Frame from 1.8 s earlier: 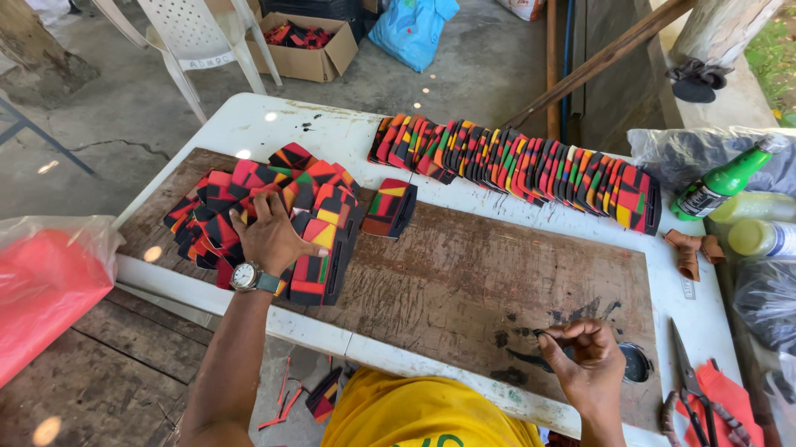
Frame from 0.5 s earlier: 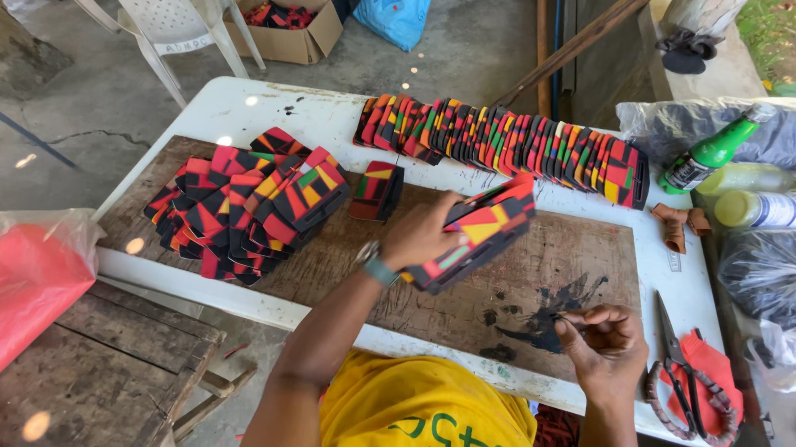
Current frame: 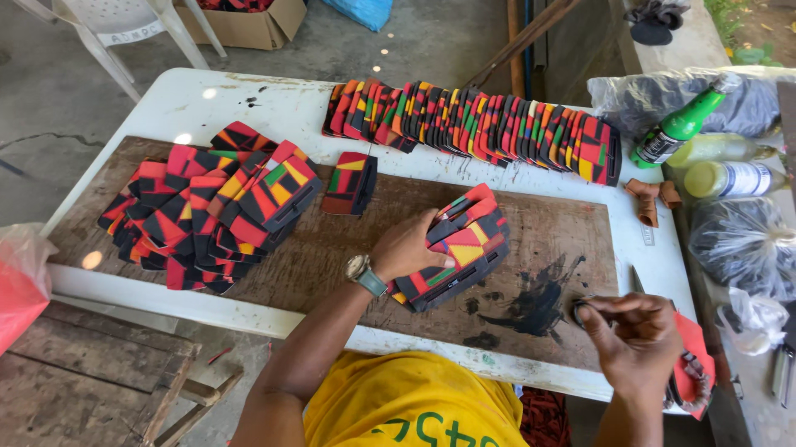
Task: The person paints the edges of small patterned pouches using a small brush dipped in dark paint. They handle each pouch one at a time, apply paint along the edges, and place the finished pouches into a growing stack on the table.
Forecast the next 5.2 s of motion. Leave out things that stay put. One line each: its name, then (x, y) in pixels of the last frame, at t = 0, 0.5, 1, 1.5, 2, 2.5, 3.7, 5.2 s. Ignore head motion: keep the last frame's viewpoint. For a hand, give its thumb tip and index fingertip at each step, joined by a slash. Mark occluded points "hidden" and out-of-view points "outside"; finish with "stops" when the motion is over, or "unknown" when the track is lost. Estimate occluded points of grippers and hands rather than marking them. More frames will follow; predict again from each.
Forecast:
small paint brush: (580, 302) (648, 302) (608, 307) (593, 311) (632, 273) (605, 283) (633, 252) (614, 267)
small stack of patterned pouches: (453, 248) (475, 248) stops
patterned pouch with yellow patches: (448, 258) (438, 257) (446, 262) (468, 249) (532, 221) (575, 204) (581, 248) (583, 238)
left hand: (452, 264)/(436, 212) (409, 215)/(383, 175) (441, 259)/(429, 244) (470, 256)/(474, 224) (532, 228)/(540, 191) (575, 210)/(586, 176) (572, 258)/(598, 218) (574, 241)/(595, 210)
right hand: (589, 313)/(617, 305) (658, 312)/(693, 314) (612, 315)/(627, 296) (597, 312)/(607, 297) (636, 285)/(681, 285) (608, 292)/(663, 294) (635, 262)/(693, 271) (613, 279)/(668, 291)

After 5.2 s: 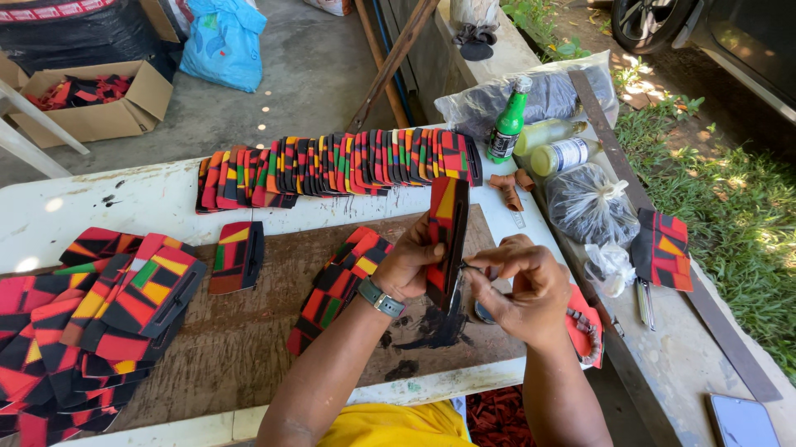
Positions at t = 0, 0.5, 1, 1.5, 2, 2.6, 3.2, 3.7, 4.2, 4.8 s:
small paint brush: (465, 264) (483, 220) (473, 252) (455, 297) (472, 243) (522, 276) (491, 284) (493, 288) (484, 299) (502, 294)
patterned pouch with yellow patches: (446, 243) (441, 273) (431, 231) (436, 232) (445, 263) (239, 226) (233, 252) (240, 257) stops
patterned pouch with green stripe: (322, 310) (322, 310) (322, 310) (322, 310) (322, 310) (322, 310) (322, 310) (322, 310) (332, 317) (369, 272)
left hand: (442, 248)/(452, 215) (438, 279)/(458, 238) (433, 237)/(441, 209) (436, 236)/(444, 206) (438, 268)/(453, 231) (249, 235)/(220, 191) (247, 255)/(231, 226) (324, 299)/(302, 277) (340, 323)/(306, 309) (370, 272)/(372, 240)
right hand: (469, 274)/(507, 271) (489, 229)/(529, 225) (484, 259)/(523, 256) (460, 304)/(499, 306) (477, 253)/(516, 252) (532, 283)/(562, 285) (502, 291)/(527, 289) (498, 291)/(514, 279) (488, 304)/(492, 289) (505, 299)/(516, 288)

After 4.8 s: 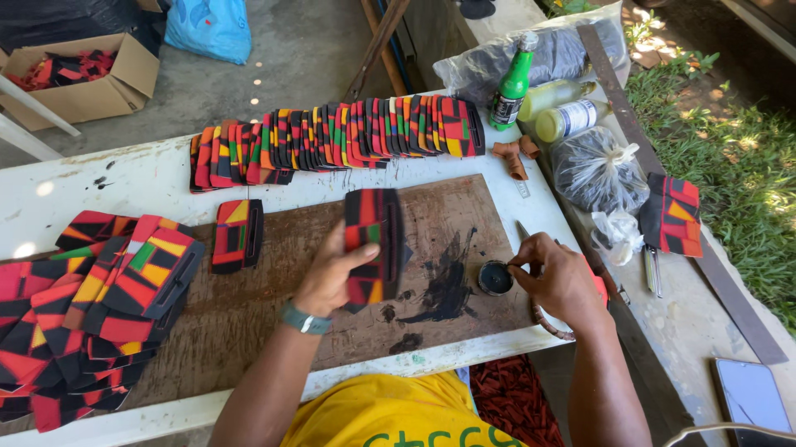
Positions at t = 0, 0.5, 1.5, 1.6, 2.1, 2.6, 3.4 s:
small paint brush: (510, 266) (498, 260) (489, 229) (491, 221) (483, 220) (477, 272) (490, 230)
patterned pouch with green stripe: (373, 246) (452, 194) (461, 234) (459, 242) (446, 205) (447, 200) (457, 251)
left hand: (374, 247)/(375, 214) (449, 200)/(452, 173) (455, 234)/(466, 197) (453, 243)/(466, 201) (446, 207)/(453, 182) (445, 202)/(449, 173) (449, 254)/(467, 209)
right hand: (513, 271)/(524, 259) (507, 271)/(544, 265) (493, 236)/(530, 232) (496, 231)/(533, 225) (494, 226)/(532, 219) (483, 279)/(520, 279) (495, 237)/(538, 239)

